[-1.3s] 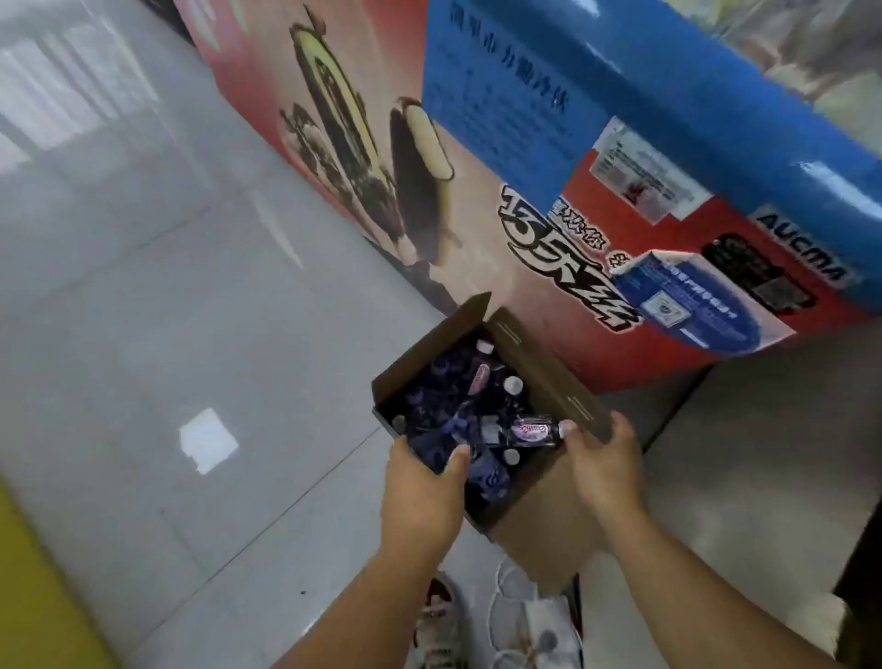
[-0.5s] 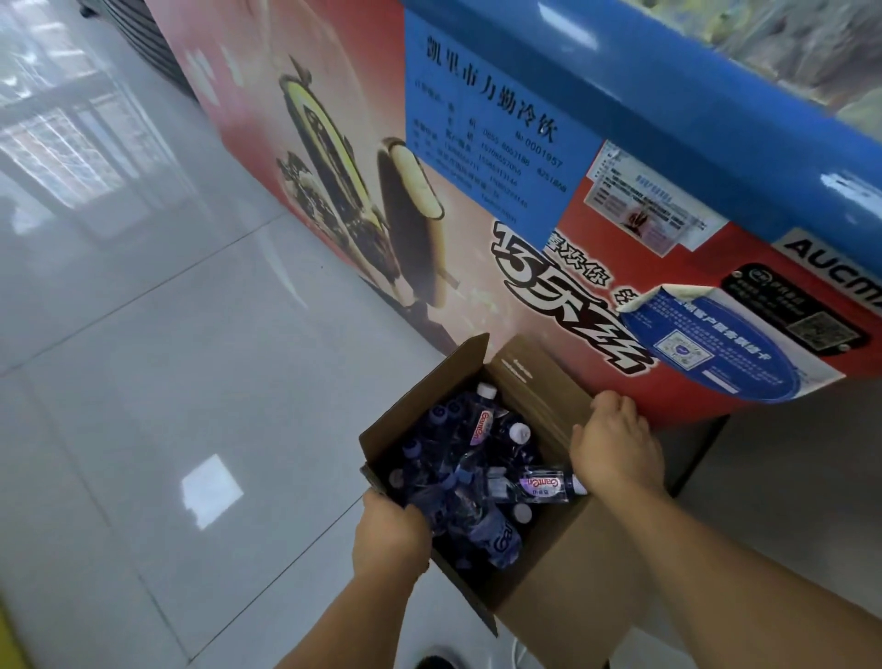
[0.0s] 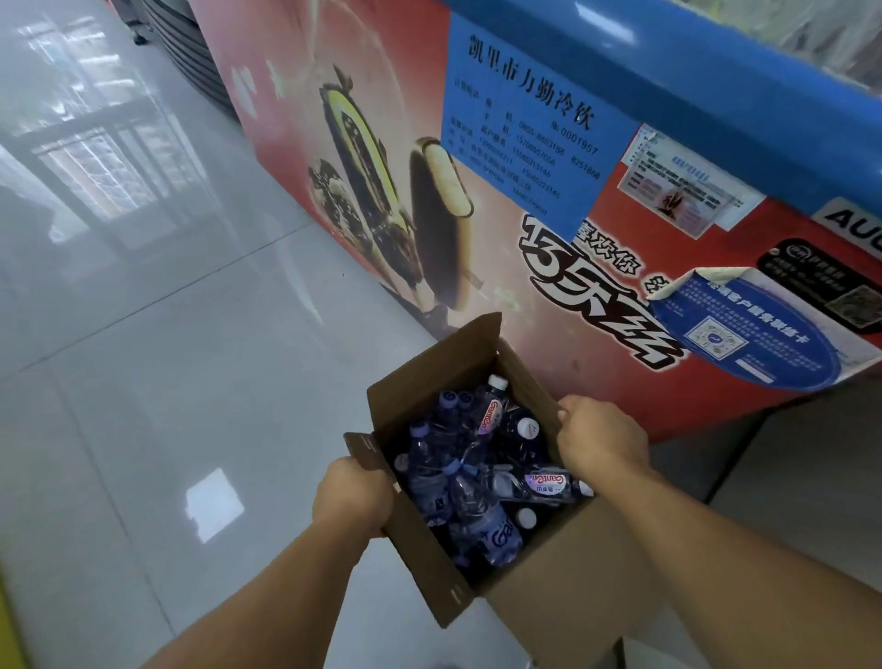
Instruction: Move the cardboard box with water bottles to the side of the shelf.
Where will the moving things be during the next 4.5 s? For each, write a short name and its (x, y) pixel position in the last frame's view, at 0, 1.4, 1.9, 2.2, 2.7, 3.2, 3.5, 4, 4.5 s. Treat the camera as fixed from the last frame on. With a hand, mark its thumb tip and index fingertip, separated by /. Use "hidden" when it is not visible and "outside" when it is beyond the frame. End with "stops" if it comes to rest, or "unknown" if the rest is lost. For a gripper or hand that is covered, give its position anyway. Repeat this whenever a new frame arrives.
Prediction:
open cardboard box of water bottles: (482, 490) hidden hidden hidden (261, 418) (219, 377) (198, 383) (209, 376) (207, 329)

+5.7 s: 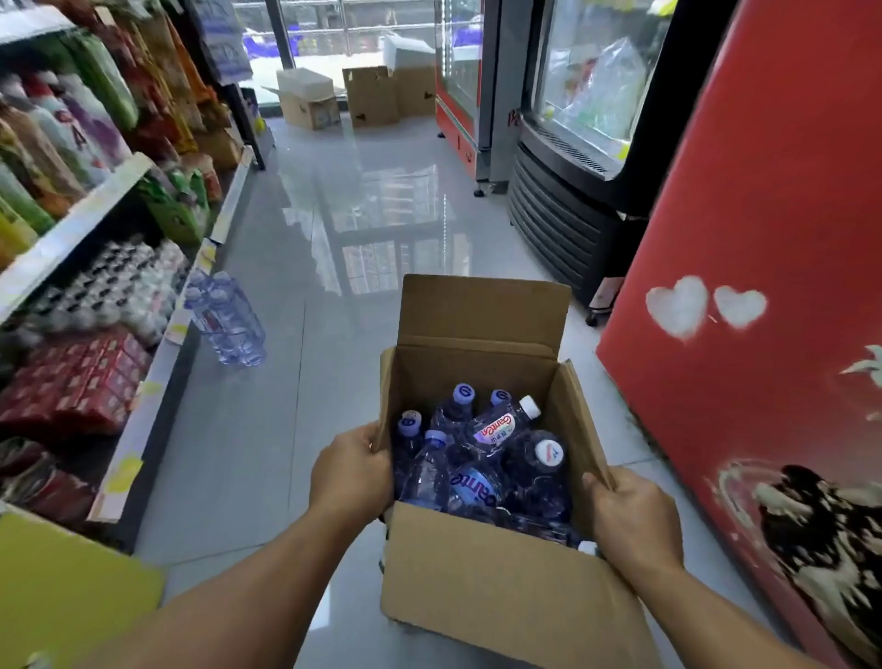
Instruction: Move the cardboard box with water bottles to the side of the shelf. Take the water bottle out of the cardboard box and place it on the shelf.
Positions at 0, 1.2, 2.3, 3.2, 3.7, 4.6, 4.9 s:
open cardboard box of water bottles: (485, 476) (435, 317) (331, 251) (323, 264) stops
small blue-capped water bottle: (427, 476) (427, 476) (427, 476) (427, 476) (427, 476) (298, 264) (296, 274)
white-capped clear Ganten bottle: (493, 430) (493, 430) (493, 430) (493, 430) (493, 430) (307, 207) (304, 206)
left hand: (392, 445)/(404, 448) (355, 255)/(367, 258) (253, 192)/(257, 190) (259, 210)/(250, 213) (277, 217)/(267, 205) (309, 241)/(270, 226) (289, 246)/(264, 245)
right hand: (594, 474)/(598, 506) (497, 264)/(500, 274) (363, 193)/(367, 203) (326, 177)/(327, 173) (312, 174)/(313, 168) (311, 195)/(317, 185) (302, 194)/(306, 192)

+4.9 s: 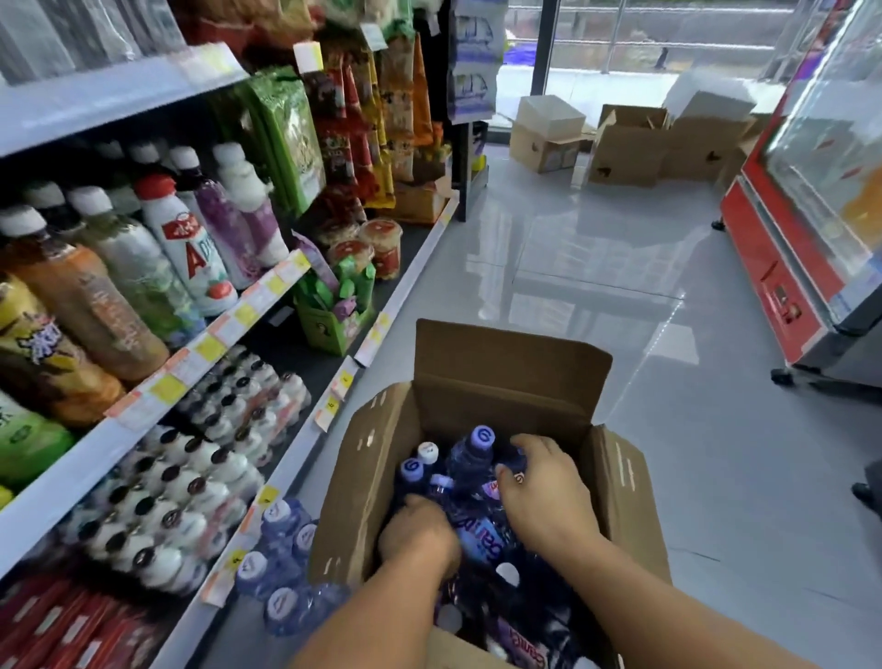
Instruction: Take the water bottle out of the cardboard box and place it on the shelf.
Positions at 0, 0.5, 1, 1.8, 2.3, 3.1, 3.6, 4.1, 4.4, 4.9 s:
small blue-capped water bottle: (440, 497) (439, 451) (407, 351) hidden hidden hidden hidden hidden hidden hidden
white-capped clear Ganten bottle: (496, 488) (515, 478) (483, 405) hidden hidden hidden hidden hidden hidden hidden
left hand: (438, 544)/(400, 502) (477, 458)/(420, 401) (450, 349)/(400, 303) unknown
right hand: (503, 465)/(510, 444) (485, 467)/(485, 494) (470, 384)/(498, 380) unknown

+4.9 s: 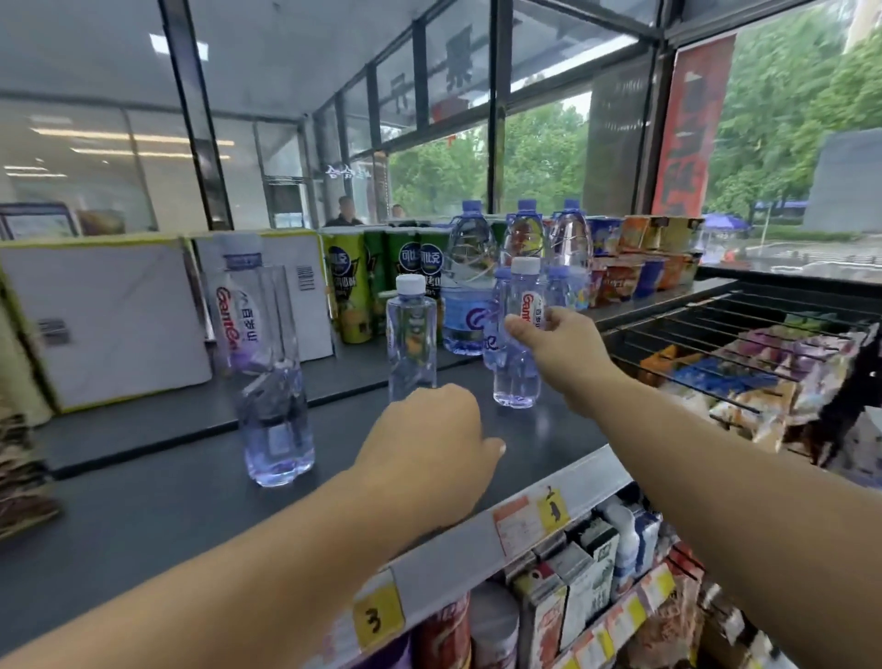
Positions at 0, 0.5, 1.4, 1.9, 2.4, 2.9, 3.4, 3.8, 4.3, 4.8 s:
white-capped clear Ganten bottle: (520, 334) (477, 326) stops
white-capped clear bottle: (412, 339) (412, 336) (443, 328) (449, 324) (452, 339) stops
left hand: (506, 431)/(466, 438) (437, 391)/(386, 374) (463, 362)/(412, 348) (477, 370)/(437, 362) (754, 480)/(658, 417) unknown
right hand: (507, 312)/(517, 326) (468, 310)/(478, 319) (545, 362)/(548, 360) (582, 340)/(584, 318) (807, 462)/(783, 380) outside unknown

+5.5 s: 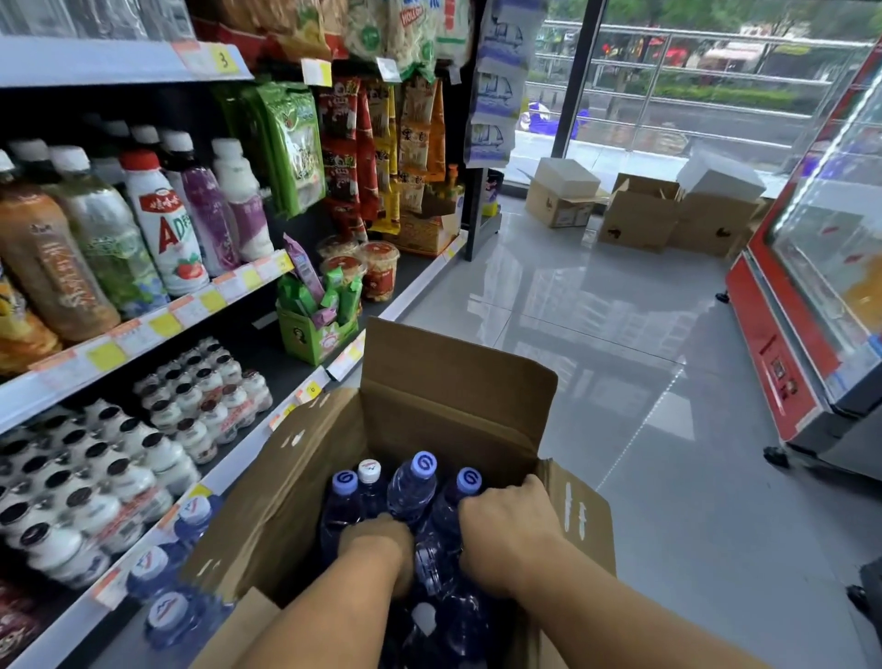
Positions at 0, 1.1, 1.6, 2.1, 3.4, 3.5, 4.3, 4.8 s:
medium blue-capped water bottle: (429, 559) (382, 500) hidden hidden hidden hidden hidden hidden
white-capped clear water bottle: (475, 593) (422, 393) hidden hidden hidden hidden hidden hidden
left hand: (390, 579)/(396, 531) (390, 534)/(349, 467) outside unknown
right hand: (472, 531)/(476, 533) (450, 310)/(467, 318) unknown

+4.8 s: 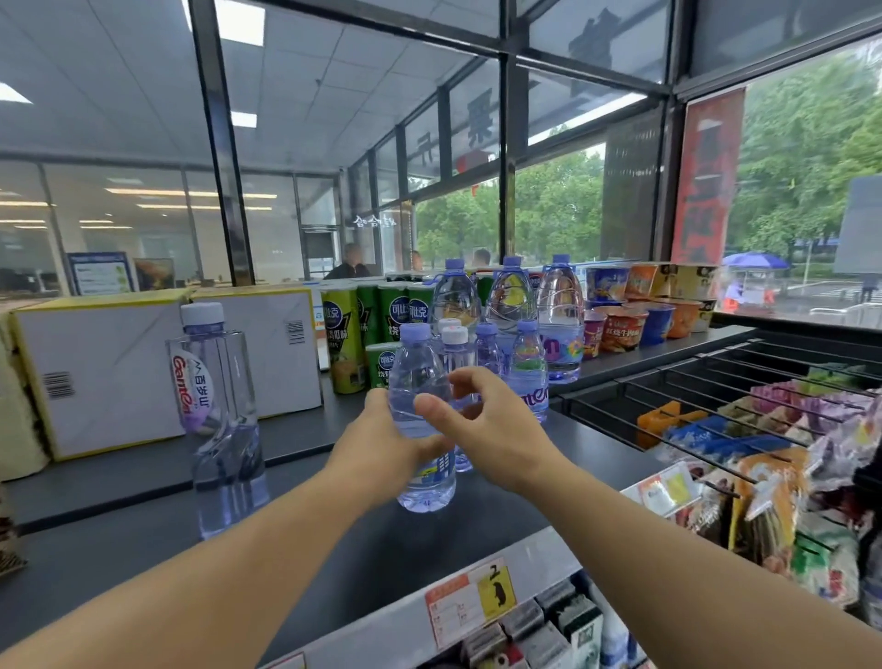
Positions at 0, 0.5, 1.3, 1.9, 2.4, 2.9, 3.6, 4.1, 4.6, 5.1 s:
white-capped clear bottle: (433, 372) (433, 372) (433, 372) (433, 372) (433, 372) (433, 372) (433, 372) (410, 390) (384, 393) (365, 397)
medium blue-capped water bottle: (420, 417) (412, 415) (354, 391) (351, 392) (353, 392) (430, 424) (506, 386) (496, 384) (464, 383) (453, 379)
white-capped clear water bottle: (458, 372) (458, 372) (455, 389) (442, 386) (455, 356) stops
left hand: (461, 436)/(409, 402) (440, 438)/(386, 409) (372, 409)/(333, 386) (369, 405)/(323, 377) (378, 392)/(325, 366) (472, 424)/(424, 396) (474, 305)/(440, 317) (460, 322)/(429, 329) (428, 319)/(405, 331) (408, 323)/(379, 333)
right hand: (420, 397)/(440, 383) (442, 437)/(445, 404) (454, 427)/(476, 433) (454, 432)/(467, 434) (454, 446)/(457, 446) (413, 466)/(431, 409) (488, 409)/(508, 376) (480, 407)/(508, 375) (445, 403)/(482, 367) (434, 399)/(467, 373)

